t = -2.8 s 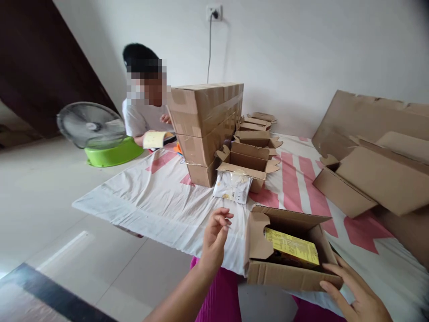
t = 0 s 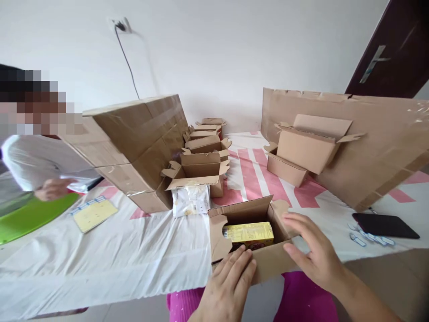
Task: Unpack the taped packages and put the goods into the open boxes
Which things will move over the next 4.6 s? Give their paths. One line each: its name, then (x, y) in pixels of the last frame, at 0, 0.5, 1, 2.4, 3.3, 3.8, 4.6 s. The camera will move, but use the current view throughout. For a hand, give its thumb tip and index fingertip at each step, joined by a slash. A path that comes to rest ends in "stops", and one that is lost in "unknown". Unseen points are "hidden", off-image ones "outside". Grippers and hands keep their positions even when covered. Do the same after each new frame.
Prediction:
small open cardboard box: (251, 240) (247, 240) (248, 234) (247, 247) (193, 218) (184, 229) (177, 222)
yellow snack box: (249, 234) (249, 234) (249, 234) (259, 227) (319, 231) (298, 235) (268, 237)
left hand: (246, 283)/(256, 263) (231, 269)/(221, 231) (232, 272)/(215, 220) (223, 270)/(215, 263) (176, 253)/(180, 239) (153, 256)/(138, 255) (225, 270)/(229, 252)
right hand: (288, 240)/(283, 221) (259, 261)/(254, 207) (264, 225)/(262, 201) (279, 237)/(275, 213) (351, 232)/(335, 219) (318, 230)/(320, 222) (274, 252)/(274, 240)

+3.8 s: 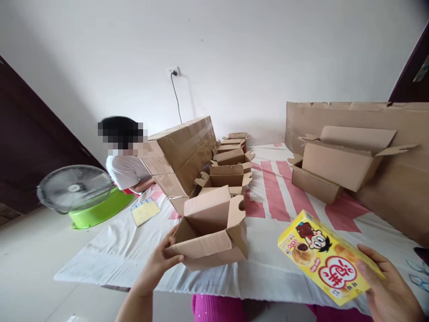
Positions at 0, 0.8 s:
small open cardboard box: (210, 233) (205, 226)
yellow snack box: (327, 258) (292, 256)
left hand: (186, 252)/(175, 249) (246, 282)/(250, 263)
right hand: (352, 255)/(356, 247) (300, 275)/(300, 261)

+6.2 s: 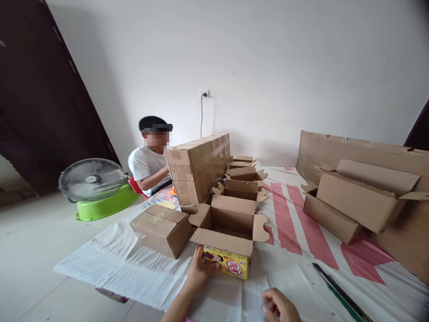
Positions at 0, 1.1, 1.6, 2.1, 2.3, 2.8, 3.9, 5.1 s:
yellow snack box: (226, 262) (217, 241) stops
small taped cardboard box: (162, 229) (162, 229) (165, 237) (230, 280) (274, 284) (284, 284) stops
green utility knife: (342, 294) (342, 294) (342, 294) (342, 294) (342, 294) (338, 287) (298, 266) (328, 264)
left hand: (217, 261)/(212, 248) (199, 249)/(199, 237) (157, 222)/(149, 222) (207, 271)/(199, 269) (245, 271)/(238, 256) (251, 267)/(243, 260) (251, 274)/(240, 272) (248, 268)/(241, 270)
right hand: (263, 307)/(260, 290) (244, 268)/(241, 263) (245, 269)/(241, 267) outside/(266, 275) (299, 318)/(309, 286) (338, 296)/(343, 288) (317, 277)/(299, 263) (359, 281)/(333, 257)

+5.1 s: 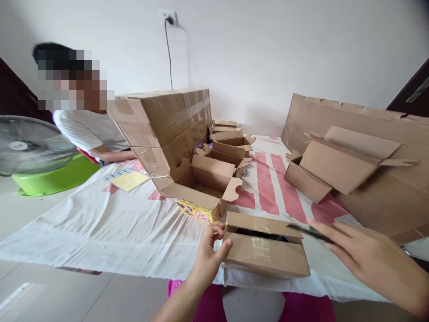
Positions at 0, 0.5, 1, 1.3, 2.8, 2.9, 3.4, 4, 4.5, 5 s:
small taped cardboard box: (265, 247) (266, 254) (260, 261) (265, 259) hidden hidden (270, 251) stops
green utility knife: (314, 233) (314, 250) hidden hidden hidden hidden hidden hidden hidden hidden
left hand: (229, 237)/(222, 237) (227, 267)/(234, 258) (222, 287)/(231, 276) (225, 288)/(233, 272) (229, 238)/(235, 237) (229, 236)/(235, 236) (229, 240)/(235, 239) (227, 239)/(231, 239) (227, 239)/(232, 239) (229, 236)/(233, 236)
right hand: (331, 239)/(312, 221) (312, 250)/(308, 240) (264, 296)/(255, 263) (281, 255)/(277, 233) unknown

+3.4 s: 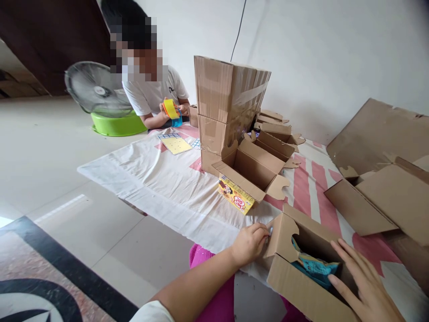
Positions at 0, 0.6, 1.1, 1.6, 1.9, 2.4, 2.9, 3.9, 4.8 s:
small blue-edged white sticker: (269, 232) (268, 232) (269, 231) (270, 231) (270, 232) (271, 230) (271, 229) (269, 226) (275, 220)
left hand: (265, 236)/(271, 237) (262, 234)/(267, 236) (261, 234)/(267, 236) (265, 232)/(269, 234) (265, 232)/(268, 234) (266, 233)/(268, 233) (267, 234)/(271, 234) (275, 233)/(271, 230) (271, 227)/(275, 229)

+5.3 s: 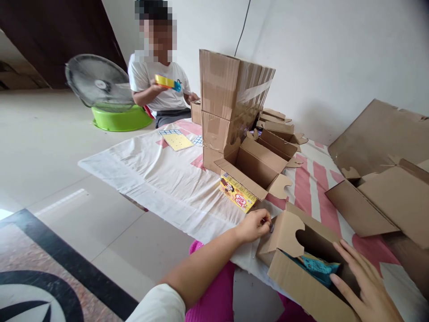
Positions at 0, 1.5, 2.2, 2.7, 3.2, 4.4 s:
small taped cardboard box: (312, 264) (356, 285) (344, 273) (354, 278) (366, 285) (333, 284)
small blue-edged white sticker: (271, 223) outside outside outside outside hidden
left hand: (267, 225)/(270, 226) outside (300, 294)/(308, 293) unknown
right hand: (334, 272)/(334, 244) outside outside outside outside (342, 321)/(354, 269)

